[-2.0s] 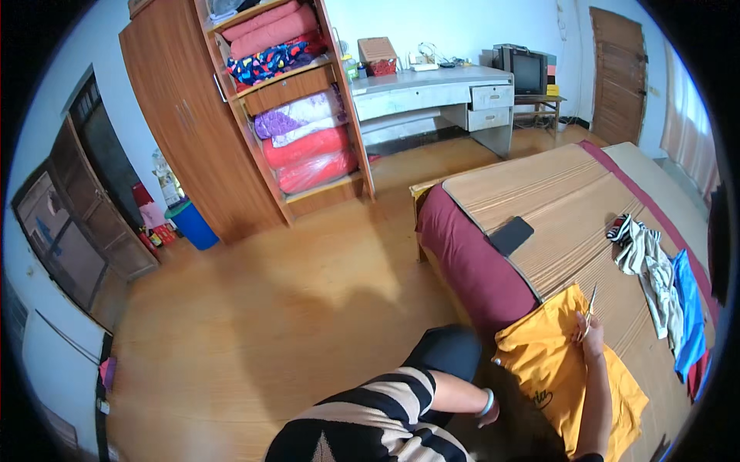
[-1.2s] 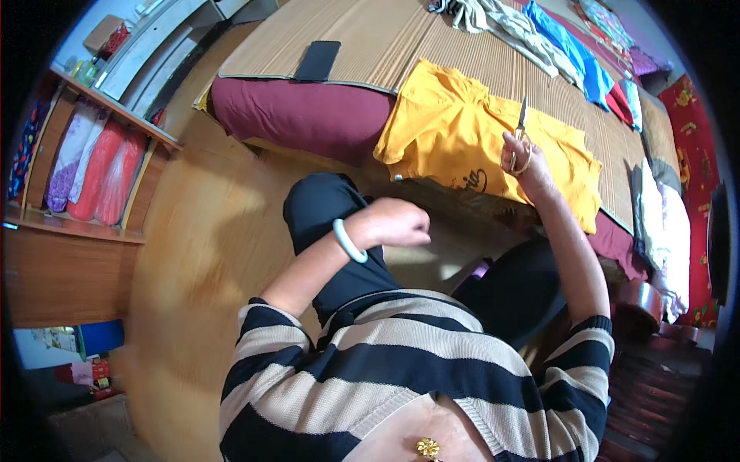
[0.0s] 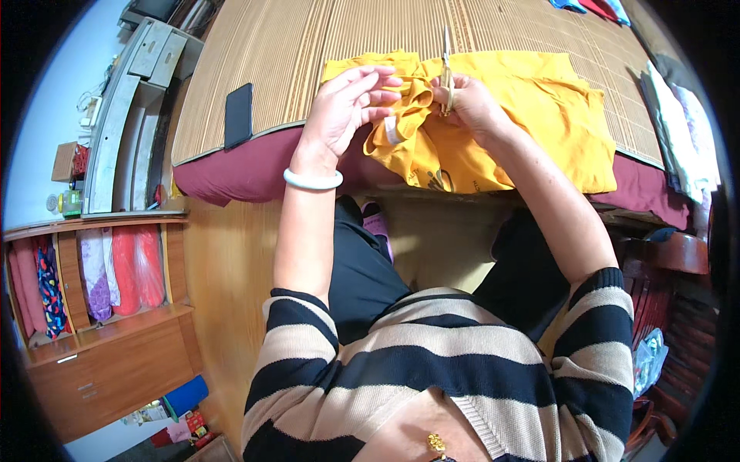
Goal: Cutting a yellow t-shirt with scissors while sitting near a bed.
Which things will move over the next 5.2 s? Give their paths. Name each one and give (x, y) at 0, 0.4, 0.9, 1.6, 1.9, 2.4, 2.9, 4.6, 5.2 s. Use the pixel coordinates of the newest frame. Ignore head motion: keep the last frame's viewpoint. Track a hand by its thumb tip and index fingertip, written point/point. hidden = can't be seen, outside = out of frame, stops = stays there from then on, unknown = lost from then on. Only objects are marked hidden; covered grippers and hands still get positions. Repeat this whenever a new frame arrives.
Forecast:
gold-handled scissors: (446, 74) (471, 69) (478, 68) (489, 60) (476, 59) (476, 67) (470, 74) (451, 145) (446, 129)
yellow t-shirt: (480, 127) (480, 120) (487, 112) (474, 113) (472, 114) (484, 113) (489, 110) (506, 102) (517, 97)
left hand: (374, 73)/(389, 74) (385, 85)/(388, 79) (389, 78)/(385, 73) (311, 90)/(309, 101) (384, 97)/(374, 83) (439, 135)/(426, 134) (437, 109)/(428, 103) (415, 109)/(418, 110) (417, 115)/(416, 121)
right hand: (427, 85)/(427, 87) (456, 85)/(452, 82) (460, 91)/(457, 82) (467, 71)/(469, 69) (455, 75)/(451, 70) (454, 82)/(452, 78) (448, 87)/(445, 87) (464, 138)/(437, 182) (458, 119)/(437, 164)

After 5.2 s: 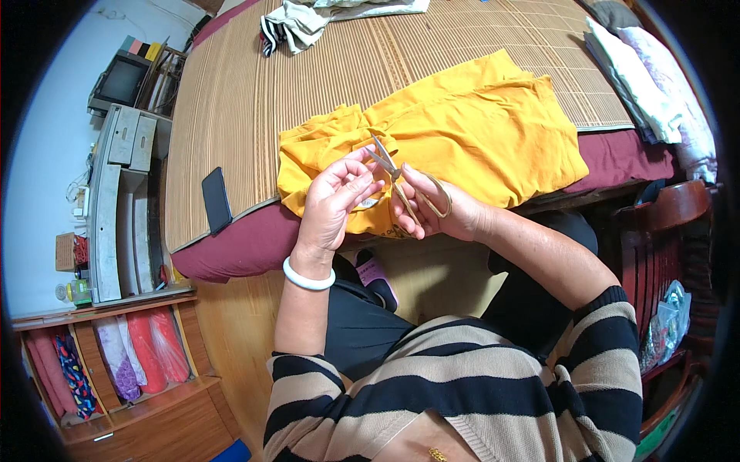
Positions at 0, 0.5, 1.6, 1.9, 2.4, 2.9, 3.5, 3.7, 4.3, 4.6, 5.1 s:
gold-handled scissors: (397, 177) (396, 176) (454, 118) (452, 119) stops
left hand: (366, 173)/(366, 178) (366, 178)/(367, 181) (401, 154)/(398, 141) (400, 155)/(398, 145) (378, 144)/(375, 143) (381, 142)/(375, 146) (390, 148)/(383, 148) (380, 144)/(372, 145) (386, 148)/(378, 151) (396, 145)/(388, 148) (382, 143)/(382, 147)
right hand: (405, 164)/(398, 212) (397, 166)/(411, 215) (445, 108)/(442, 139) (441, 112)/(442, 143) (437, 116)/(439, 148) (440, 116)/(440, 149) (441, 115)/(438, 149) (440, 116)/(439, 149) (440, 118)/(440, 151) stops

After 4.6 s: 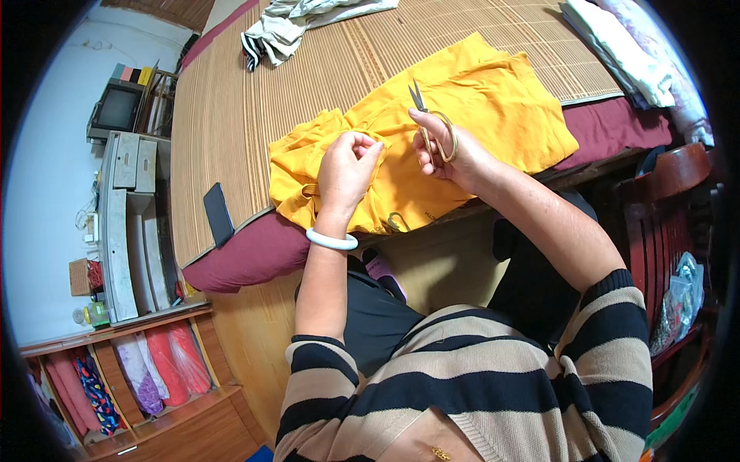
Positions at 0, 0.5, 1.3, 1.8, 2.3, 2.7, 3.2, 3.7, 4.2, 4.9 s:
gold-handled scissors: (423, 114) (424, 115) (409, 113) (408, 115) stops
yellow t-shirt: (414, 141) (414, 141) (423, 131) (429, 129) (431, 128) (433, 128) stops
left hand: (379, 143)/(371, 146) (365, 143)/(366, 147) (352, 151)/(352, 150) (357, 155)/(354, 153) (367, 161)/(363, 157) (348, 155)/(347, 154) (361, 162)/(356, 155) (366, 163)/(361, 161) (363, 165)/(358, 161) (360, 164)/(356, 163)
right hand: (414, 110)/(417, 144) (412, 114)/(419, 144) (381, 147)/(392, 140) (381, 152)/(392, 142) (381, 154)/(392, 145) (382, 153)/(392, 144) (383, 152)/(393, 143) (384, 155)/(394, 145) (382, 152)/(393, 147) (385, 140)/(394, 147)

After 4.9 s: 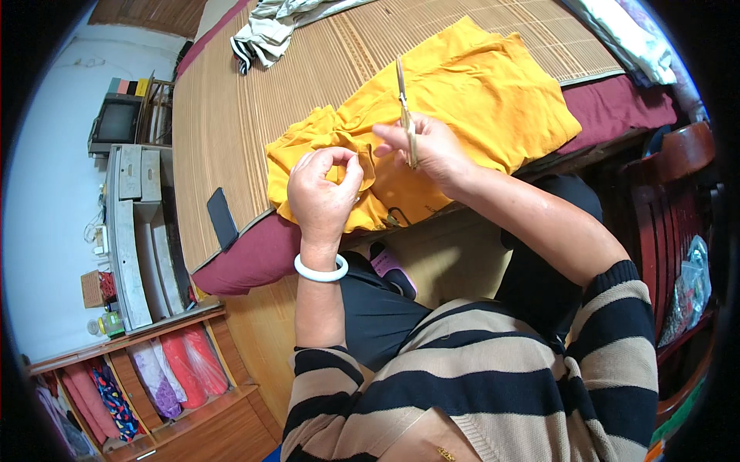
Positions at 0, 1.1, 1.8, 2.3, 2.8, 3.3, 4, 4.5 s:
gold-handled scissors: (405, 109) (377, 175) (380, 173) (378, 173) (379, 171) (399, 115) (389, 95) (372, 106)
yellow t-shirt: (430, 117) (420, 124) (422, 122) (420, 123) (420, 123) (423, 120) (427, 125) (418, 128)
left hand: (354, 161)/(350, 161) (347, 160)/(342, 158) (347, 160)/(342, 154) (344, 157)/(340, 155) (348, 159)/(343, 158) (365, 178)/(365, 178) (365, 160)/(353, 147) (325, 151)/(327, 152)
right hand: (376, 134)/(388, 141) (372, 170)/(398, 221) (360, 179)/(396, 202) (364, 192)/(405, 202) (357, 177)/(401, 205) (379, 115)/(414, 150) (383, 133)/(387, 122) (373, 151)/(376, 143)

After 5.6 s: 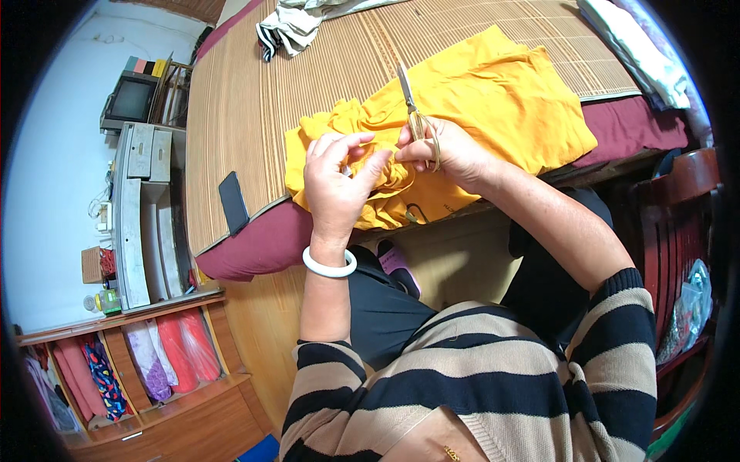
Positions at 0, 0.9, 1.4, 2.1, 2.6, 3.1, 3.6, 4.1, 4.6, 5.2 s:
gold-handled scissors: (413, 113) (409, 112) (408, 116) (421, 100) (392, 200) (389, 184) (385, 177) (383, 175) (382, 170) (451, 78)
yellow t-shirt: (444, 122) (444, 120) (443, 119) (443, 124) (443, 128) (445, 123) (445, 125) (444, 124) (443, 125) (432, 137)
left hand: (382, 153)/(371, 141) (349, 147)/(350, 141) (379, 157)/(371, 152) (352, 155)/(348, 151) (345, 152)/(342, 150) (351, 152)/(347, 152) (351, 151)/(348, 151) (353, 150)/(351, 150) (351, 152)/(348, 154) (426, 239)/(422, 243)
right hand: (399, 153)/(403, 146) (396, 156)/(401, 146) (394, 159)/(400, 148) (399, 117)/(406, 133) (401, 176)/(398, 245) (403, 155)/(394, 226) (394, 153)/(388, 219) (389, 156)/(393, 213) (387, 158)/(406, 215) (459, 59)/(452, 107)

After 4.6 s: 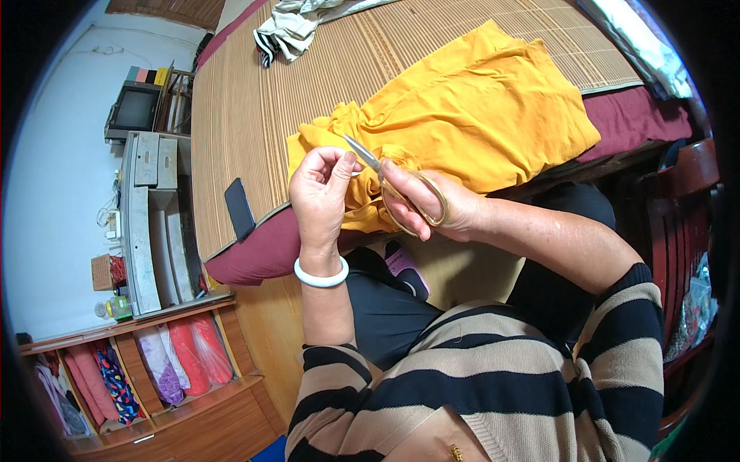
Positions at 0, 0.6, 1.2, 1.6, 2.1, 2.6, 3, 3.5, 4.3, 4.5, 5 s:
gold-handled scissors: (383, 173) (448, 77) (439, 91) (447, 90) (410, 153) (473, 88) (462, 93) (449, 99) (522, 39) (570, 44) (541, 50)
yellow t-shirt: (446, 124) (436, 136) (436, 136) (436, 136) (429, 134) (417, 145) (414, 150) (424, 142) (435, 138) (424, 134) (415, 120)
left hand: (352, 156)/(350, 157) (430, 241)/(426, 245) (467, 268)/(453, 263) (467, 264)/(445, 260) (326, 200)/(315, 185) (281, 232)/(280, 230) (306, 192)/(312, 195) (313, 179)/(325, 194) (288, 168)/(286, 176) (271, 171)/(270, 179) (298, 115)/(290, 111)
right hand: (387, 161)/(408, 217) (455, 58)/(451, 107) (426, 92)/(444, 123) (427, 113)/(443, 121) (402, 204)/(411, 185) (450, 95)/(458, 99) (440, 105)/(448, 108) (427, 126)/(436, 128) (496, 53)/(510, 57) (548, 51)/(559, 56) (525, 69)/(536, 74)

